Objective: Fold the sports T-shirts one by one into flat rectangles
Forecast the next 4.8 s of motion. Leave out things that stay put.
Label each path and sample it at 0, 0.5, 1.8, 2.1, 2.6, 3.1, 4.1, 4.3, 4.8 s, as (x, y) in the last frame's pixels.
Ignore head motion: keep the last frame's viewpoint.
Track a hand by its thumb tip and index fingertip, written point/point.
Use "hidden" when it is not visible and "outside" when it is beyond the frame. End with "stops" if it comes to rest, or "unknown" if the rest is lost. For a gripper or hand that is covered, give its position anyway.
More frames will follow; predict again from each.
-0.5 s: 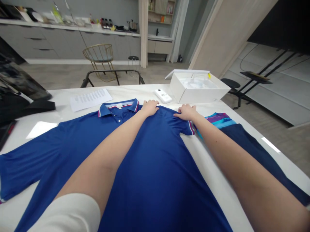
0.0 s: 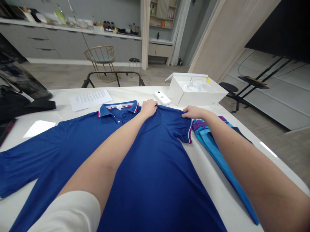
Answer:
royal blue polo shirt: (136, 169) (111, 183) (112, 180) (113, 197) (99, 214) outside outside outside outside
right hand: (182, 117)/(186, 118) (119, 97)/(122, 100) (131, 125)/(133, 122) (138, 180)/(139, 175) outside outside outside outside outside

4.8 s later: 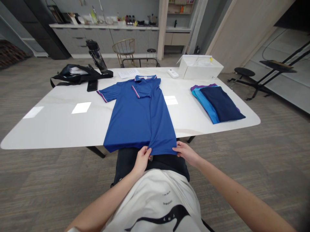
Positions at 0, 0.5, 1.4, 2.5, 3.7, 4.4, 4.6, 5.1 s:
royal blue polo shirt: (141, 111) (140, 109) (145, 109) (140, 109) (145, 107) (146, 101) (148, 106) (146, 105)
left hand: (154, 149)/(152, 153) (151, 154)/(150, 158) (139, 84)/(137, 83) (110, 87)/(108, 86) (137, 81)/(140, 80) (138, 68)/(137, 71) (141, 74)/(140, 73) (139, 99)/(137, 102)
right hand: (172, 148)/(174, 148) (173, 147)/(179, 151) (157, 80)/(157, 77) (123, 81)/(121, 80) (147, 81)/(150, 86) (152, 71)/(152, 71) (155, 77)/(157, 75) (145, 98)/(140, 98)

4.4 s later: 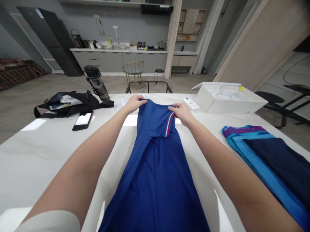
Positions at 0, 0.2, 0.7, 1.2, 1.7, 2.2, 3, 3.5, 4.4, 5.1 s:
royal blue polo shirt: (156, 155) (157, 158) (158, 175) (161, 198) (162, 224) (167, 216) (166, 205) (165, 205) (171, 231) (162, 175)
left hand: (147, 102)/(145, 105) (150, 109)/(149, 106) (146, 160)/(142, 163) outside/(136, 225) outside outside outside outside outside (135, 216)/(146, 184)
right hand: (167, 108)/(167, 108) (170, 113)/(172, 109) (155, 156)/(147, 155) (159, 176)/(154, 176) outside outside outside outside outside (204, 217)/(190, 209)

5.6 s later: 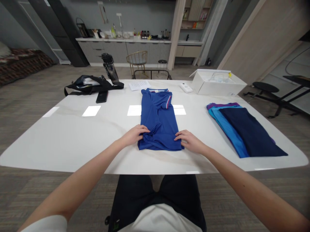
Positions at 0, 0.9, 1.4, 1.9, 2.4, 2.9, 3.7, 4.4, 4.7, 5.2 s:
royal blue polo shirt: (159, 121) (160, 115) (158, 101) (157, 105) stops
left hand: (142, 136)/(150, 133) (150, 109)/(152, 109) (151, 82)/(151, 84) (147, 87)/(146, 84) (155, 93)/(153, 90) (153, 91)/(151, 88) (153, 96)/(153, 92) (154, 108)/(156, 103) (157, 116)/(155, 109) (155, 123)/(156, 115)
right hand: (181, 141)/(175, 140) (176, 109)/(173, 110) (169, 84)/(167, 85) (167, 88)/(169, 85) (160, 92)/(163, 90) (162, 90)/(169, 89) (163, 95)/(164, 90) (163, 107)/(163, 102) (160, 115)/(161, 109) (163, 123)/(162, 115)

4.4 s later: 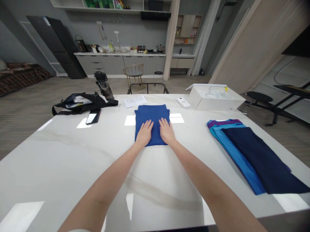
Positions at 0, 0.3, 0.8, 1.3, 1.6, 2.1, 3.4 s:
royal blue polo shirt: (154, 124) (154, 124) (154, 124) (154, 126) (153, 126) (157, 167) (159, 159)
left hand: (150, 129)/(152, 123) (154, 139)/(152, 130) (152, 150)/(153, 139) (136, 149)/(139, 143) (131, 148)/(135, 146) (123, 210)/(131, 212) (148, 132)/(147, 130)
right hand: (160, 127)/(160, 121) (158, 138)/(159, 130) (161, 150)/(160, 139) (174, 148)/(172, 142) (174, 145)/(172, 145) (191, 208)/(189, 215) (176, 133)/(180, 132)

